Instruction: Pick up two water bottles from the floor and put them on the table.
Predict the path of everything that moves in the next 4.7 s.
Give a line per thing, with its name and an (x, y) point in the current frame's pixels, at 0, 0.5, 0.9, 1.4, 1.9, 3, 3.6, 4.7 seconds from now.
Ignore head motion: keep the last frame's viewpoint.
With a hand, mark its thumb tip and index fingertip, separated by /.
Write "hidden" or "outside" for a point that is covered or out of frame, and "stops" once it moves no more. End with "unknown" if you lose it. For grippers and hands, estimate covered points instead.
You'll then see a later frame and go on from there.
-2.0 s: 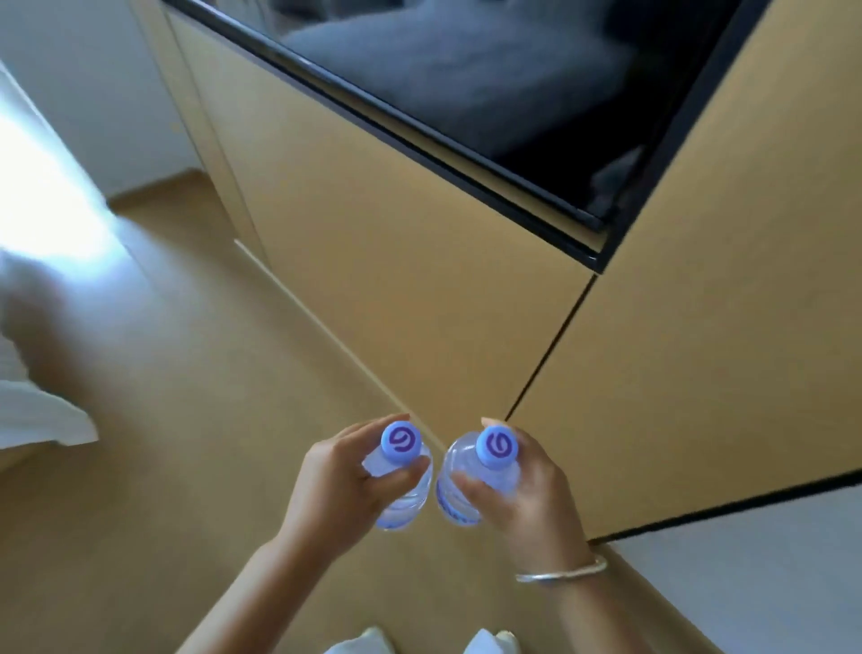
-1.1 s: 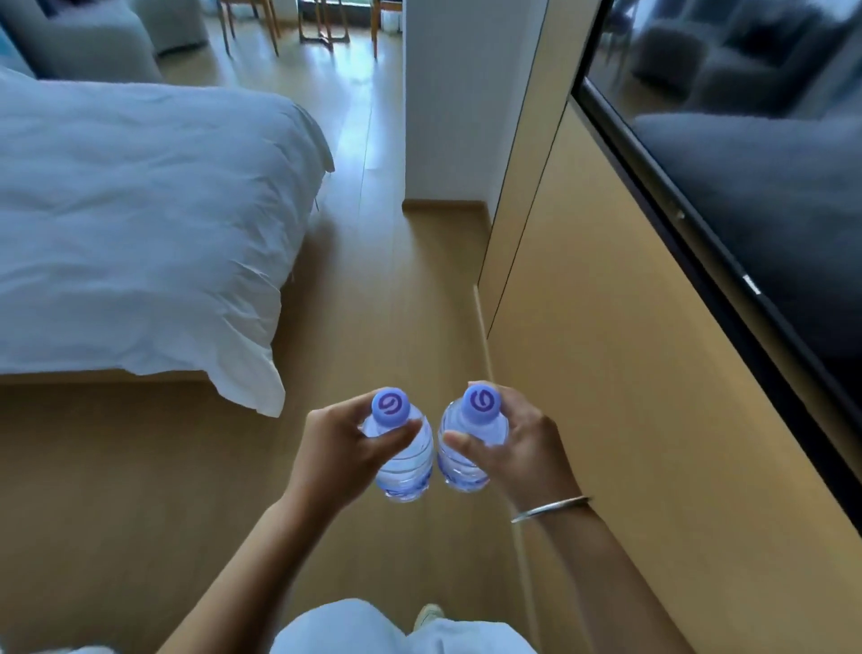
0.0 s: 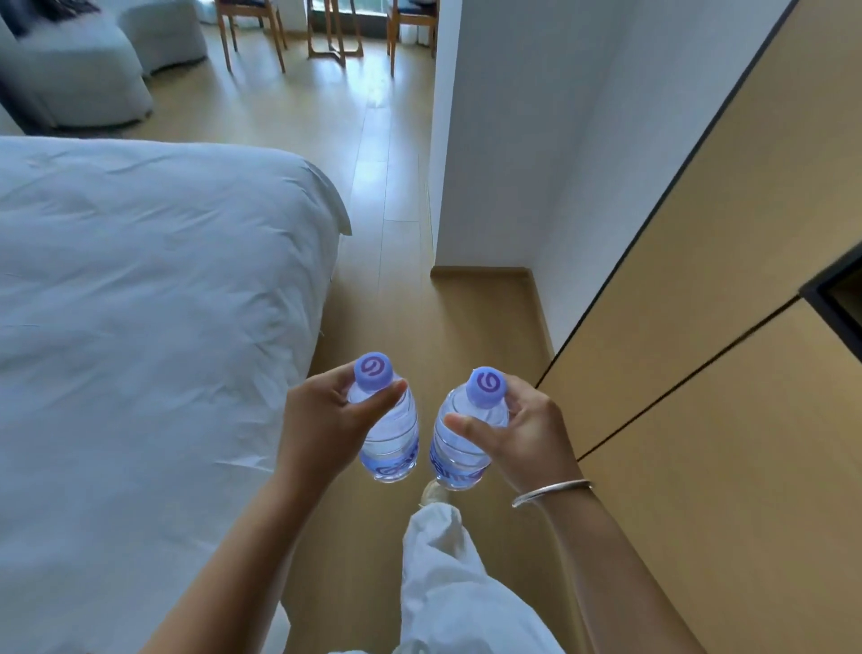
clear water bottle with purple cap: (385, 421) (399, 225) (383, 156) (352, 68) (365, 20) outside outside outside
clear water bottle with purple cap: (469, 430) (460, 234) (434, 172) (399, 94) (401, 44) (404, 9) outside outside
left hand: (401, 383)/(396, 384) (409, 187)/(410, 178) (389, 117)/(388, 110) (355, 26)/(352, 29) outside outside outside outside
right hand: (443, 417)/(464, 383) (444, 190)/(456, 169) (412, 124)/(422, 114) (378, 42)/(387, 41) outside outside outside outside

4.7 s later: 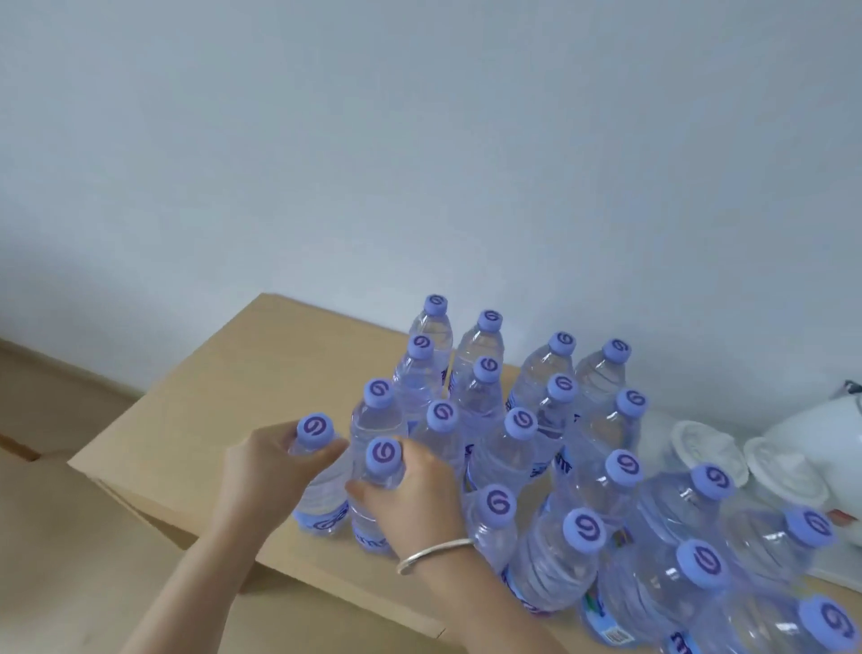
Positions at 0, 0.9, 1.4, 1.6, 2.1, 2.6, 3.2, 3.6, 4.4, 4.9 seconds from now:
clear water bottle with purple cap: (319, 479) (335, 461) (335, 461) hidden hidden hidden hidden hidden hidden hidden
clear water bottle with purple cap: (376, 496) (414, 492) (414, 492) (414, 492) hidden hidden hidden hidden hidden hidden
left hand: (339, 439)/(323, 451) (322, 550)/(317, 511) outside outside unknown
right hand: (348, 478)/(372, 463) (397, 507)/(437, 488) outside outside unknown

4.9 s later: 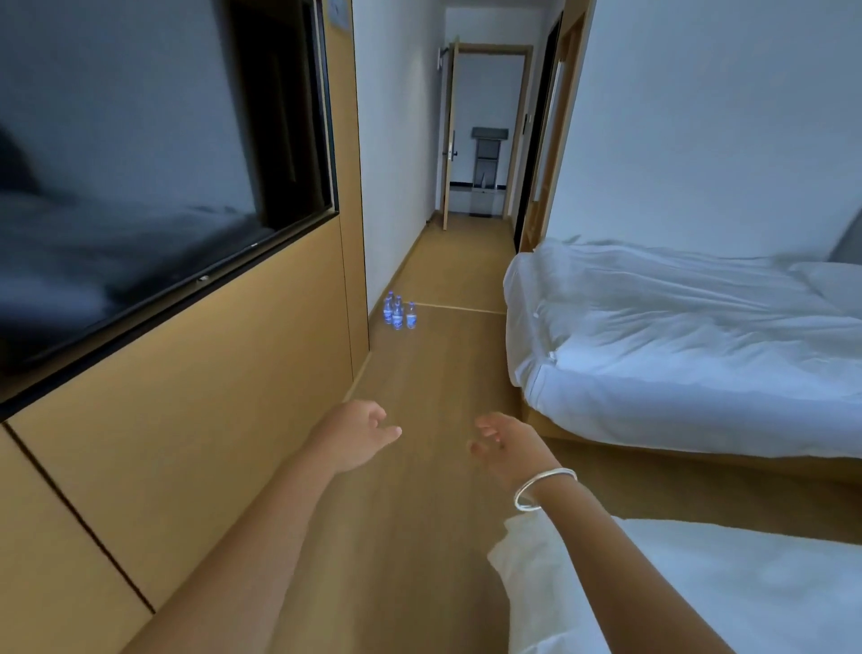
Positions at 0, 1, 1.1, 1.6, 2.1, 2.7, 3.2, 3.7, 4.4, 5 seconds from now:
clear water bottle with purple cap: (397, 316) (397, 316) (397, 316) (397, 316) (397, 316) (397, 316) (397, 316) (397, 316) (396, 304) (392, 242)
clear water bottle with purple cap: (411, 317) (411, 317) (411, 317) (411, 317) (411, 317) (411, 317) (411, 317) (411, 317) (412, 308) (406, 238)
left hand: (399, 426)/(384, 414) (416, 284)/(409, 285) (417, 278)/(409, 280) (427, 246)/(421, 242) (415, 227)/(410, 223) (411, 226)/(409, 227) (410, 258)/(399, 262) (406, 308)/(392, 311) (402, 303)/(394, 304) (398, 242)/(388, 242)
right hand: (472, 440)/(473, 421) (456, 282)/(458, 282) (456, 275)/(457, 276) (453, 245)/(453, 246) (438, 228)/(438, 230) (428, 229)/(428, 233) (424, 250)/(426, 252) (413, 302)/(417, 302) (409, 304)/(410, 304) (405, 236)/(403, 232)

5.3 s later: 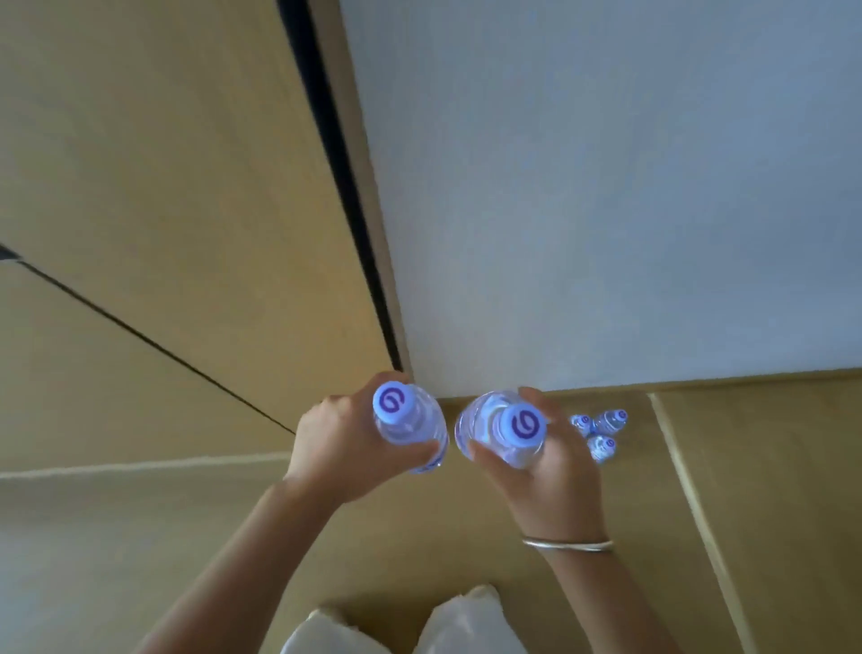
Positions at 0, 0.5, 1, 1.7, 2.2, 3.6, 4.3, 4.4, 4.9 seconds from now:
clear water bottle with purple cap: (411, 425) outside outside outside outside hidden hidden hidden hidden
clear water bottle with purple cap: (498, 427) outside outside outside outside outside hidden hidden hidden
left hand: (431, 445)/(407, 387) outside outside outside outside unknown
right hand: (462, 440)/(507, 395) outside outside outside outside outside unknown

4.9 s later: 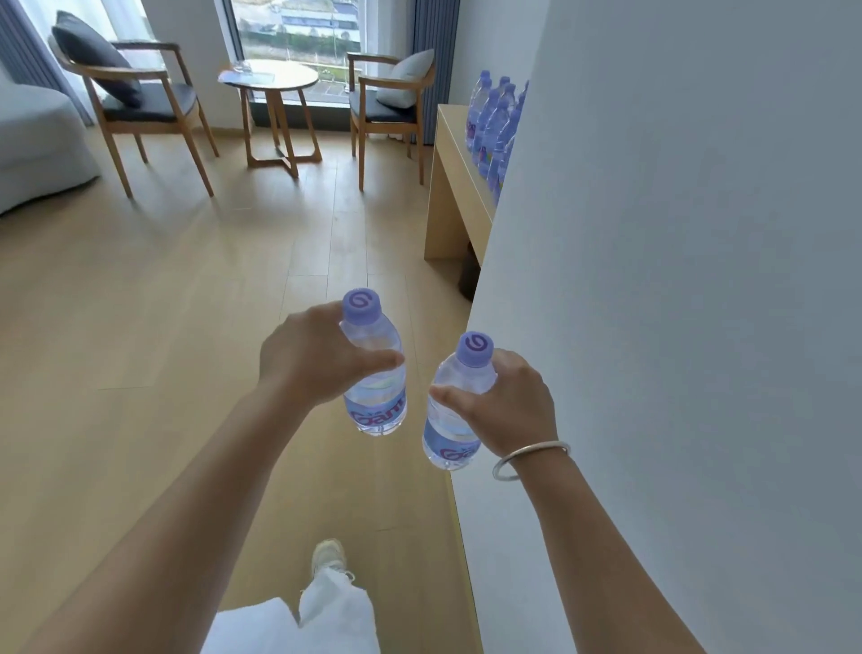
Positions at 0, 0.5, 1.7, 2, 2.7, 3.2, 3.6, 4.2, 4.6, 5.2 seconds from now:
clear water bottle with purple cap: (372, 364) (366, 214) (436, 106) (429, 79) (496, 48) (514, 78) (512, 83) (504, 48) hidden hidden
clear water bottle with purple cap: (459, 402) (418, 239) (448, 111) (436, 78) (517, 32) (531, 81) (530, 75) (516, 45) hidden hidden
left hand: (400, 352)/(364, 342) (382, 201)/(361, 196) (445, 101)/(435, 98) (437, 72)/(432, 76) (505, 49)/(501, 48) (523, 93)/(523, 88) (518, 96)/(519, 96) (524, 44)/(528, 52) (482, 94)/(480, 93) (411, 183)/(427, 197)
right hand: (432, 381)/(462, 372) (403, 225)/(427, 229) (438, 109)/(452, 109) (430, 77)/(441, 81) (521, 38)/(532, 41) (540, 96)/(543, 95) (538, 88)/(550, 93) (529, 57)/(534, 63) (466, 96)/(475, 106) (379, 186)/(376, 199)

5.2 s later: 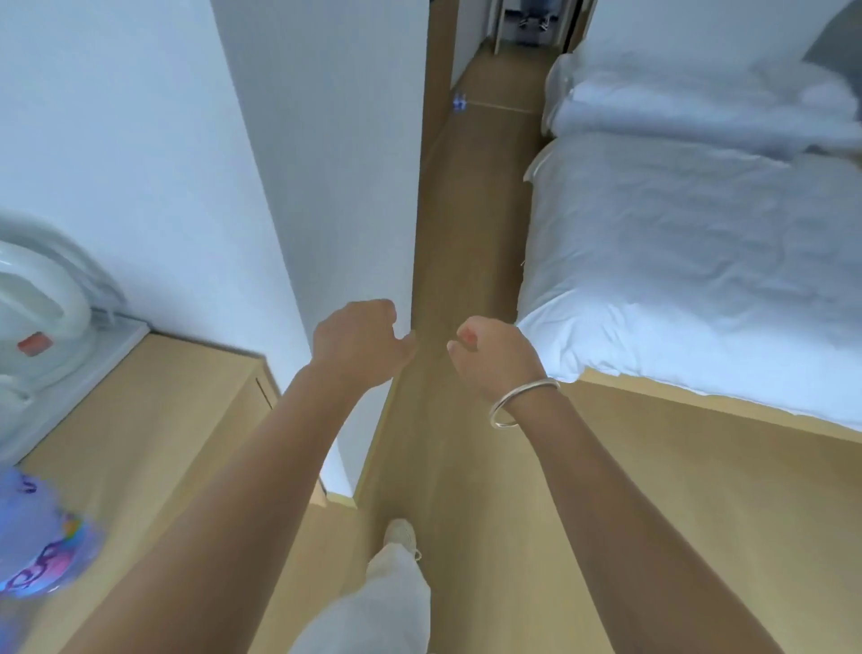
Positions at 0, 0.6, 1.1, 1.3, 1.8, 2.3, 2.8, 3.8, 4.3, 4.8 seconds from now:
left hand: (408, 322)/(390, 315) (458, 190)/(448, 188) (501, 137)/(494, 134) (507, 118)/(502, 117) (499, 86)/(491, 88) (497, 76)/(491, 76) (513, 56)/(506, 57) (499, 29)/(494, 29) (507, 22)/(501, 22) (497, 17)/(491, 19)
right hand: (457, 338)/(461, 342) (504, 203)/(507, 205) (532, 145)/(534, 146) (535, 126)/(536, 126) (517, 99)/(520, 102) (518, 85)/(517, 88) (533, 60)/(532, 62) (513, 33)/(513, 35) (521, 26)/(519, 28) (508, 21)/(507, 23)

